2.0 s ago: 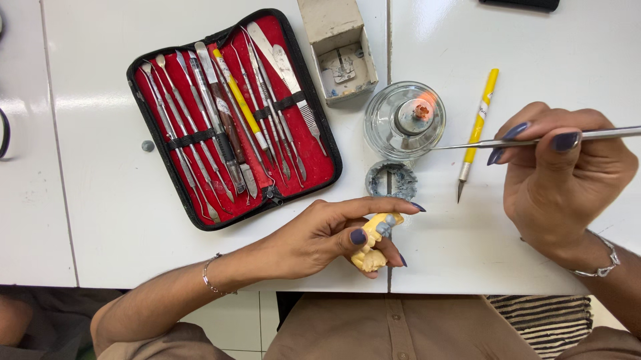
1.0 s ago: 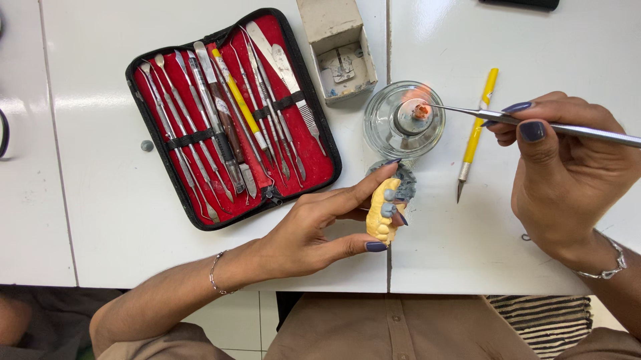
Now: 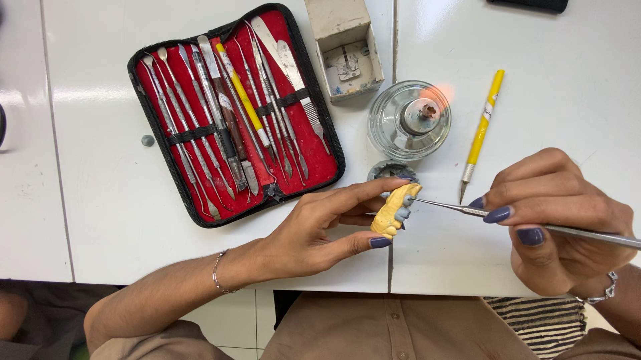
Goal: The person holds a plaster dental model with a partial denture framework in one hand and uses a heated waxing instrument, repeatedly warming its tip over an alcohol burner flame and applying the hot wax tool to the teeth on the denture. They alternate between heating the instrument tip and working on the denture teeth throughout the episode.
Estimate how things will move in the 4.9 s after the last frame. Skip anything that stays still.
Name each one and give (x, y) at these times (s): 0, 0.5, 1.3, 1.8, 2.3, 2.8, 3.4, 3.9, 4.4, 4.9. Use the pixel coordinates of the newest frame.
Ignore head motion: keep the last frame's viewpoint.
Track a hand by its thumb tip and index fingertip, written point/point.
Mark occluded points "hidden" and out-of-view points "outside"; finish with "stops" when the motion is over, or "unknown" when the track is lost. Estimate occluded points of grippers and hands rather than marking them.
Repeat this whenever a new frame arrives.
metal waxing instrument: (536, 225) (533, 231) (527, 240) (532, 234) (533, 232) (531, 239) (542, 235) (548, 156) stops
right hand: (522, 220)/(519, 206) (512, 226)/(511, 214) (507, 236)/(511, 223) (504, 233)/(508, 220) (508, 229)/(512, 216) (504, 236)/(508, 222) (548, 235)/(546, 220) (526, 153)/(531, 142) stops

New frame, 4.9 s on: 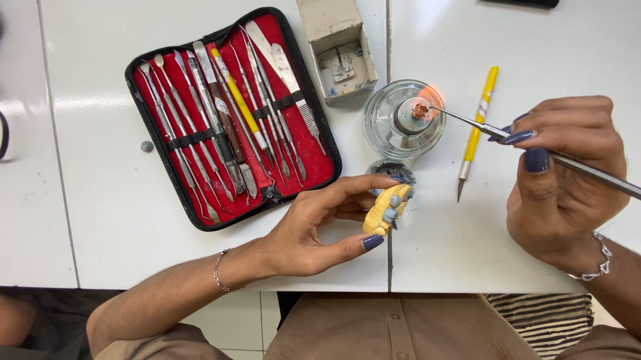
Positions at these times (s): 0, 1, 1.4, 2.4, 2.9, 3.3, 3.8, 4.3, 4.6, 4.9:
metal waxing instrument: (545, 154) (514, 127) (506, 116) (547, 137) (530, 186) (527, 191) (529, 189) stops
left hand: (371, 243)/(388, 181) (366, 241)/(383, 177) (366, 238)/(381, 173) (355, 208)/(350, 193) (353, 201)/(351, 185) (349, 199)/(348, 184) (350, 199)/(349, 183) (350, 199)/(348, 186) stops
right hand: (524, 147)/(531, 141) (463, 144)/(454, 155) (469, 133)/(458, 149) (532, 137)/(519, 127) (506, 179)/(504, 167) (504, 186)/(503, 176) (510, 185)/(506, 173) (512, 179)/(508, 170) stops

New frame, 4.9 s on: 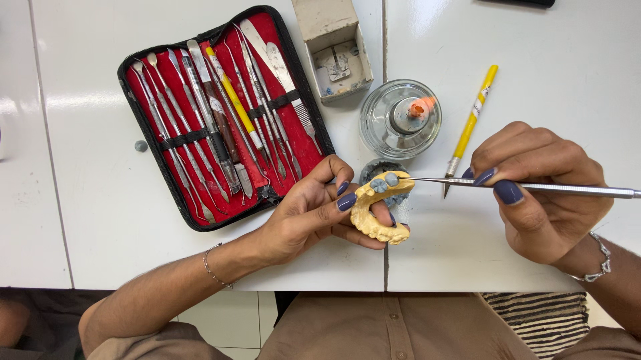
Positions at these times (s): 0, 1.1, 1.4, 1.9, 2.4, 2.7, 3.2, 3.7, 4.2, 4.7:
yellow plaster dental model: (375, 206) (377, 206) (378, 206) (363, 195) (361, 198) (361, 198) (367, 199) (373, 203) stops
metal waxing instrument: (524, 186) (535, 140) (535, 140) (549, 162) (507, 130) (501, 124) (546, 137) (543, 131) (527, 177) (522, 197)
left hand: (346, 203)/(344, 189) (349, 205)/(351, 193) (351, 206)/(352, 194) (334, 196)/(333, 186) (331, 199)/(331, 188) (332, 198)/(332, 187) (339, 204)/(339, 182) (346, 208)/(346, 187) (346, 201)/(346, 189) (345, 201)/(343, 190)
right hand: (506, 179)/(504, 170) (515, 135)/(504, 122) (513, 137)/(505, 122) (548, 143)/(524, 155) (458, 141)/(447, 157) (457, 136)/(444, 153) (550, 139)/(521, 131) (540, 137)/(514, 119) (519, 177)/(498, 164) (499, 191)/(487, 186)

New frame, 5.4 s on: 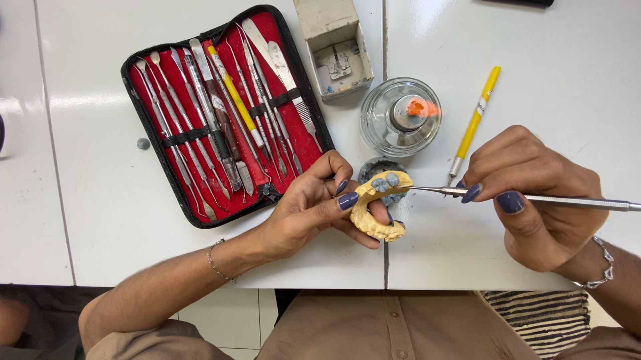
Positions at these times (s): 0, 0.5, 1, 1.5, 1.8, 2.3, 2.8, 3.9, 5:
metal waxing instrument: (523, 198) (521, 196) (522, 191) (520, 190) (523, 188) (534, 179) (543, 152) (530, 145) (527, 146)
left hand: (345, 198)/(342, 186) (344, 197)/(341, 186) (344, 198)/(338, 187) (345, 199)/(338, 189) (345, 197)/(338, 190) (346, 200)/(339, 192) (361, 233)/(366, 168) (363, 231)/(375, 170) (368, 245)/(377, 178)
right hand: (502, 192)/(488, 188) (501, 191)/(489, 185) (506, 186)/(492, 181) (501, 183)/(490, 178) (499, 179)/(489, 175) (537, 172)/(521, 161) (523, 147)/(511, 136) (519, 150)/(495, 131) (499, 140)/(475, 166)

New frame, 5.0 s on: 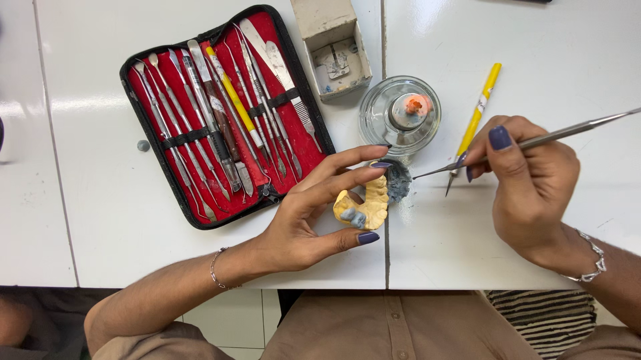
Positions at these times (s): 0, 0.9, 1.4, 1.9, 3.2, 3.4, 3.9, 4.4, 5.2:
yellow plaster dental model: (366, 204) (367, 204) (367, 211) (372, 214) (386, 225) (388, 226) (390, 232) stops
metal waxing instrument: (529, 143) (510, 132) (527, 123) (544, 128) (552, 144) (530, 201) (501, 229) stops
left hand: (369, 244)/(377, 178) (372, 243)/(385, 175) (373, 247)/(385, 173) (374, 250)/(379, 153) (377, 261)/(395, 159) (381, 259)/(396, 158) (379, 262)/(401, 169) stops
right hand: (501, 137)/(477, 164) (457, 145)/(442, 170) (500, 124)/(473, 149) (545, 133)/(517, 122) (554, 149)/(518, 140) (518, 206)/(488, 192) (472, 238)/(454, 226) stops

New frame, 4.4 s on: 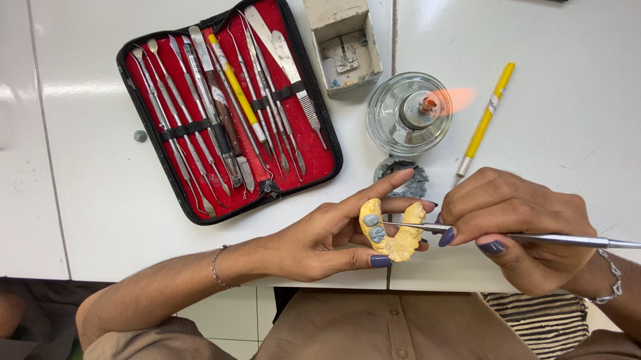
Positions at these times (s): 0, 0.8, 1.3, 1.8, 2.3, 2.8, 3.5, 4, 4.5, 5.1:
yellow plaster dental model: (394, 233) (392, 233) (392, 232) (392, 233) (393, 236) (393, 236) (384, 225) (370, 209) (376, 216) (375, 215)
metal waxing instrument: (509, 235) (507, 233) (508, 232) (508, 231) (507, 231) (538, 228) (551, 143) stops
left hand: (381, 263)/(406, 168) (379, 262)/(407, 170) (380, 262)/(408, 168) (378, 263)/(407, 172) (379, 267)/(408, 174) (377, 273)/(411, 177) (379, 266)/(410, 177) (372, 240)/(383, 168) (378, 254)/(386, 176) (376, 251)/(376, 178)
right hand: (481, 239)/(458, 231) (481, 237)/(460, 228) (482, 237)/(461, 227) (483, 237)/(460, 227) (480, 236)/(459, 226) (539, 228)/(506, 215) (544, 155)/(548, 135) (531, 149)/(534, 133) (523, 149)/(527, 132) (530, 144)/(532, 132)

